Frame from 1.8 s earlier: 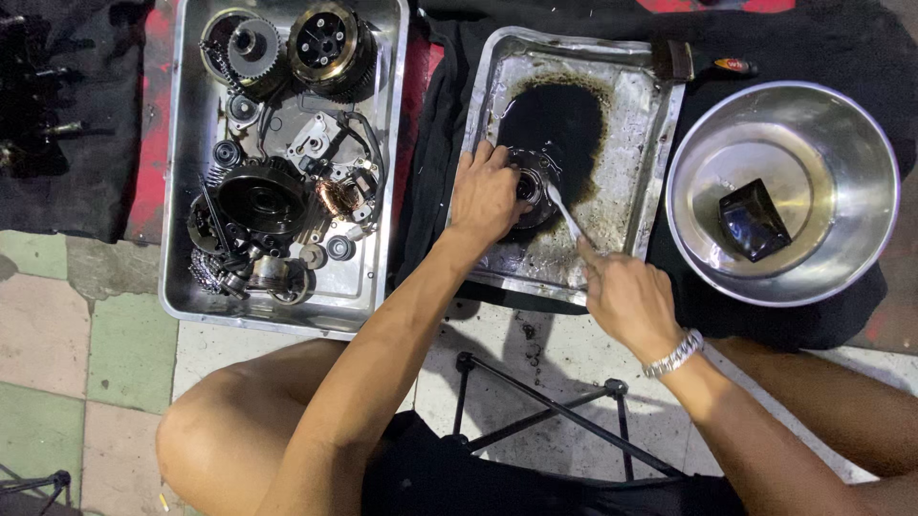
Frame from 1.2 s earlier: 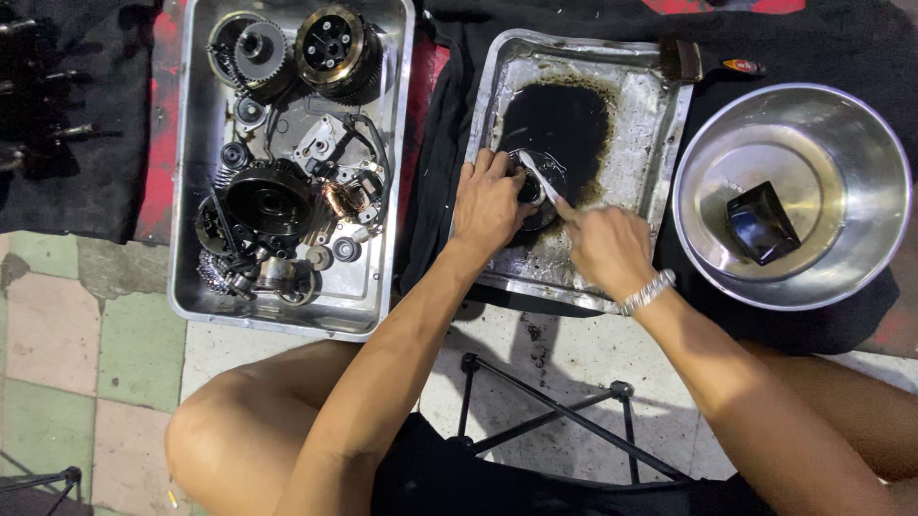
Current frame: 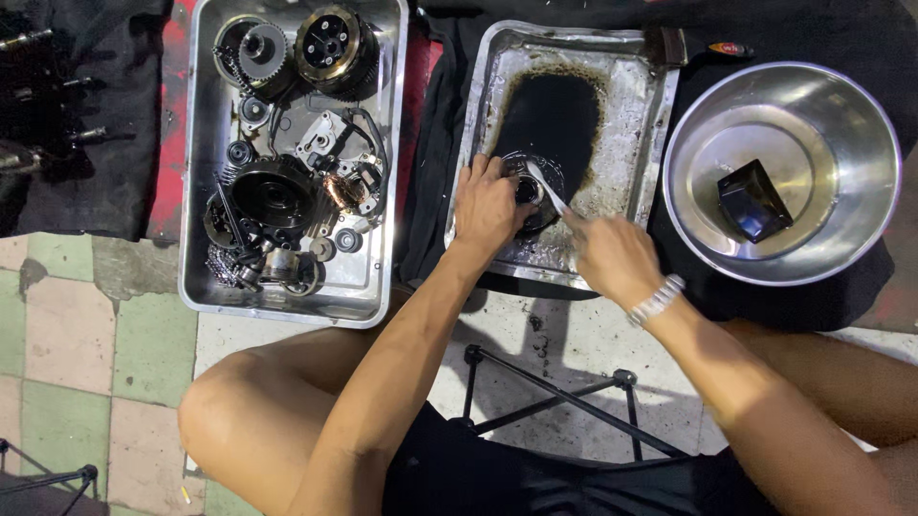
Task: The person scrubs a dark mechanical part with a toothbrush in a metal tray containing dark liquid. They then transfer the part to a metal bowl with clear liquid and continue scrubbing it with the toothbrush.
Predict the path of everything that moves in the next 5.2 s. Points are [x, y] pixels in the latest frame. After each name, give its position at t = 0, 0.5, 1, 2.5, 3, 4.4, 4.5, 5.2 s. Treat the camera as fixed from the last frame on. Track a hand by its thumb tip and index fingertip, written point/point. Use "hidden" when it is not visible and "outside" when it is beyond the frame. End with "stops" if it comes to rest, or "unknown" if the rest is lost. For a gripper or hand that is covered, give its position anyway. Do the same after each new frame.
white toothbrush: [554, 196] [573, 199] [548, 175] [556, 185] [562, 202] [582, 184] [581, 166] [571, 216]
left hand: [531, 211]/[516, 186] [533, 212]/[516, 182] [532, 212]/[518, 182] [531, 212]/[520, 180] [541, 203]/[514, 186] [521, 205]/[522, 167] stops
right hand: [582, 246]/[568, 215] [612, 242]/[597, 224] [594, 202]/[573, 188] [600, 237]/[584, 219] [584, 260]/[569, 228] [593, 241]/[587, 201] [591, 222]/[584, 179] [587, 271]/[580, 237]

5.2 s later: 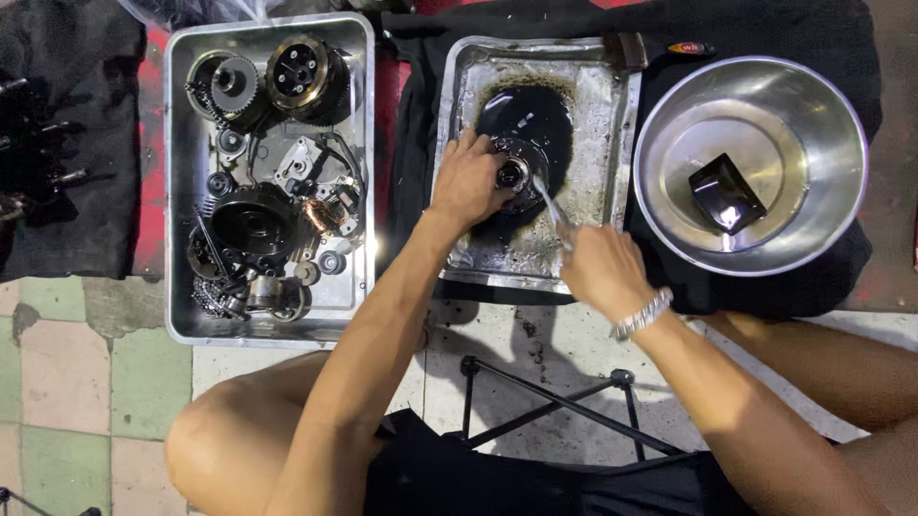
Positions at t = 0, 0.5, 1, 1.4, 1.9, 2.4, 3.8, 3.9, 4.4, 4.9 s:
white toothbrush: [554, 211] [565, 157] [542, 221] [556, 245] [540, 200] [580, 221] [670, 219] [627, 210] [581, 230] [591, 268]
round dark metal hub: [512, 172] [519, 173] [523, 164] [523, 164] [506, 157] [506, 160] [485, 167] stops
oil-stained shallow metal tray: [536, 163] [536, 163] [536, 163] [536, 163] [536, 163] [536, 163] [536, 163] [536, 163] [525, 160] [521, 150]
left hand: [509, 198]/[502, 166] [522, 195]/[498, 172] [515, 187]/[515, 158] [506, 185]/[520, 153] [497, 180]/[492, 152] [507, 179]/[488, 144] [631, 229]/[615, 216] [608, 245]/[589, 245] [550, 279]/[532, 279] [540, 257]/[554, 273]
right hand: [572, 263]/[564, 231] [576, 203]/[565, 169] [552, 272]/[548, 241] [572, 285]/[564, 259] [548, 251]/[547, 222] [600, 273]/[583, 227] [691, 267]/[677, 220] [646, 258]/[633, 212] [605, 267]/[589, 235] [623, 308]/[602, 274]

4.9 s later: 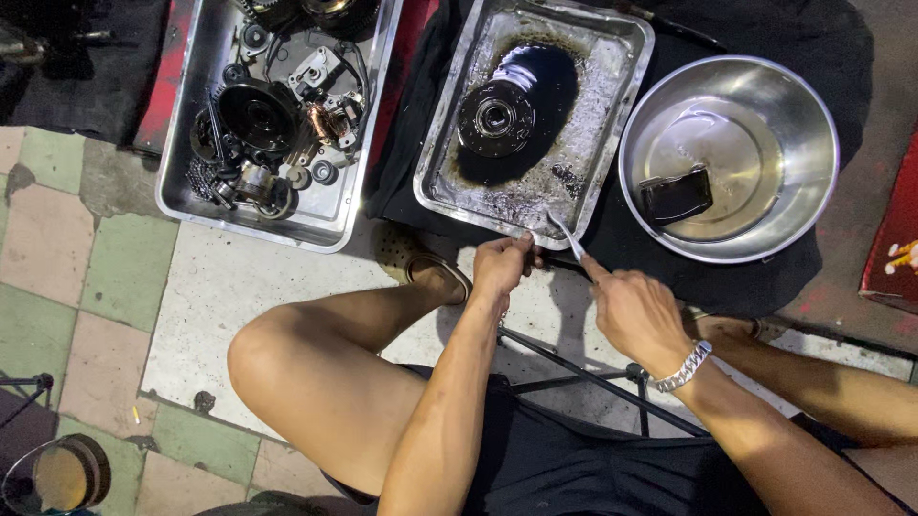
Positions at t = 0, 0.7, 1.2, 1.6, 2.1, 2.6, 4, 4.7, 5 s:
white toothbrush: [575, 245] [572, 212] [565, 221] [561, 232] [565, 247] [689, 231] [671, 250] [691, 237] [666, 228]
black curved rectangular part: [676, 196] [676, 196] [676, 196] [676, 196] [676, 196] [676, 196] [711, 200] [677, 206] [678, 198]
left hand: [530, 231]/[540, 249] [528, 235]/[537, 248] [526, 234]/[534, 247] [525, 231]/[533, 244] [523, 228]/[525, 244] [512, 239]/[495, 251] [638, 205]/[639, 197] [631, 179]/[633, 176] [629, 173]/[631, 168]
right hand: [597, 288]/[585, 254] [590, 278]/[586, 240] [590, 288]/[584, 249] [582, 291]/[576, 246] [599, 302]/[580, 254] [691, 317]/[705, 243] [712, 321]/[685, 259] [766, 286]/[706, 245] [739, 276]/[681, 234]

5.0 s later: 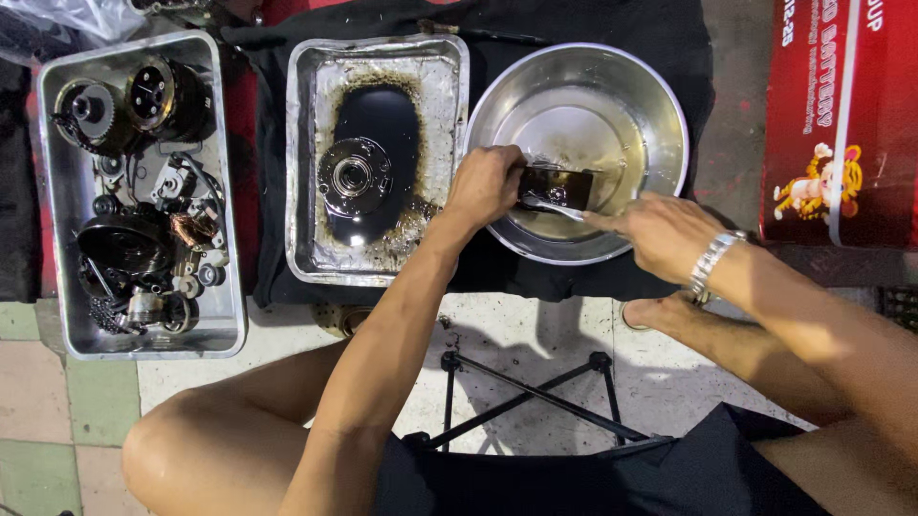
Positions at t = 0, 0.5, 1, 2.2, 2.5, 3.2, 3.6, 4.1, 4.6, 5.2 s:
white toothbrush: [571, 212] [603, 210] [595, 221] [611, 189] [628, 192] [617, 216] [586, 218] [548, 233] [565, 225] [602, 193]
black curved rectangular part: [554, 189] [553, 185] [557, 186] [557, 193] [556, 196] [560, 189] [556, 178] stops
left hand: [519, 170]/[521, 164] [515, 171]/[519, 163] [518, 173]/[518, 167] [518, 184]/[527, 171] [522, 184]/[530, 171] [522, 184]/[524, 174] [519, 186]/[518, 181] [520, 184]/[514, 183] [521, 184]/[514, 182] [511, 170]/[515, 160]
right hand: [653, 240]/[588, 214] [675, 247]/[620, 215] [641, 277]/[614, 232] [673, 221]/[631, 190] [686, 250]/[645, 193] [662, 259]/[628, 229] [599, 286]/[593, 263] [561, 294]/[555, 248] [580, 271]/[577, 258] [669, 222]/[618, 198]

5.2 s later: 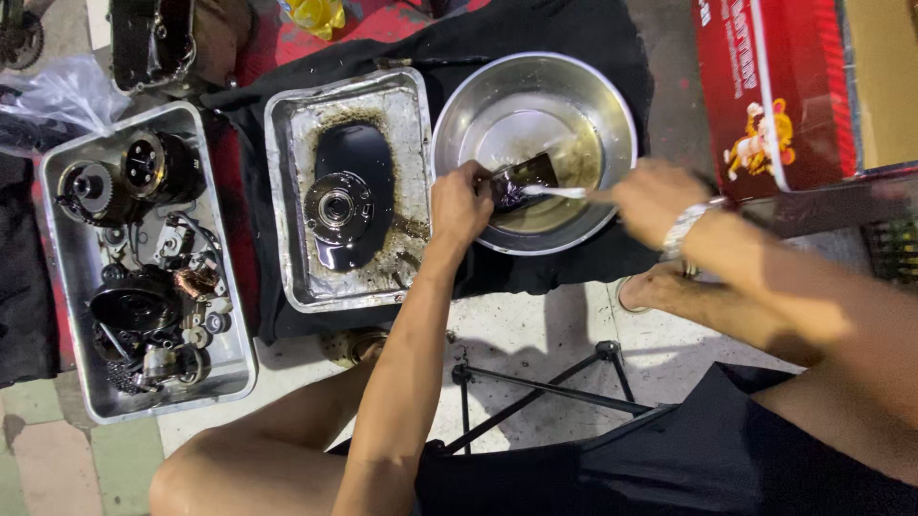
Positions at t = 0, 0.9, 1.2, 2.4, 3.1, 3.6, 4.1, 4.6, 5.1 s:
white toothbrush: [571, 192] [568, 201] [573, 195] [545, 211] [563, 202] [564, 192] [533, 212] [529, 219] [524, 222]
black curved rectangular part: [522, 182] [524, 191] [523, 187] [504, 176] [508, 171] [524, 185] stops
left hand: [484, 183]/[487, 174] [484, 185]/[488, 175] [483, 186]/[489, 174] [487, 139]/[480, 127] [498, 204]/[479, 194] [511, 214]/[491, 205] stops
right hand: [636, 208]/[586, 194] [642, 212]/[589, 206] [642, 208]/[594, 198] [583, 239]/[549, 211] [598, 227]/[570, 188] [589, 246]/[570, 203] [559, 249]/[547, 218] [557, 260]/[539, 230] [558, 259]/[543, 227]

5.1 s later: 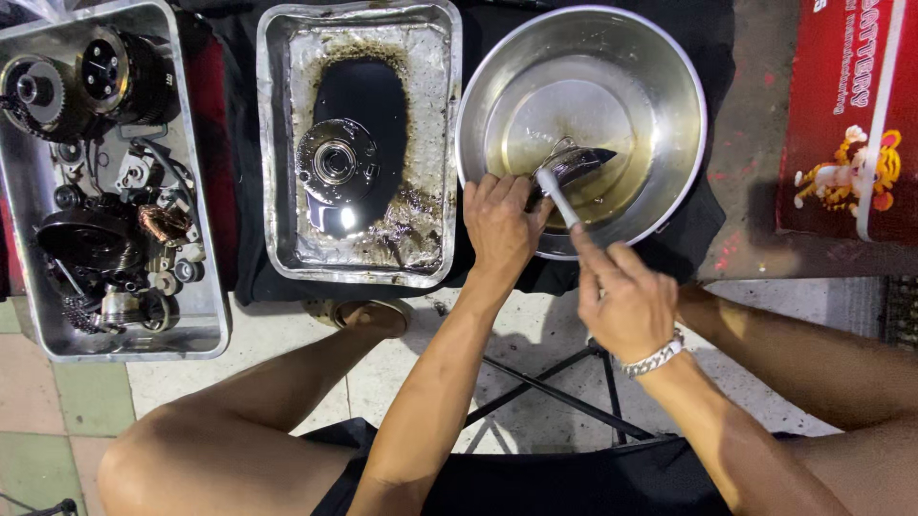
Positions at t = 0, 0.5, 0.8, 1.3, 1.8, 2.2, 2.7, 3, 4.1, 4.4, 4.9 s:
white toothbrush: [567, 209] [592, 188] [588, 190] [601, 179] [571, 198] [624, 181] [607, 178] [617, 172] [610, 175] [615, 173] [601, 189]
right hand: [600, 258]/[589, 219] [608, 245]/[599, 207] [608, 244]/[600, 207] [611, 241]/[602, 201] [591, 251]/[581, 215] [627, 231]/[622, 195] [610, 236]/[607, 201] [613, 232]/[612, 195] [613, 232]/[610, 195] [615, 230]/[616, 193] [610, 244]/[607, 207]

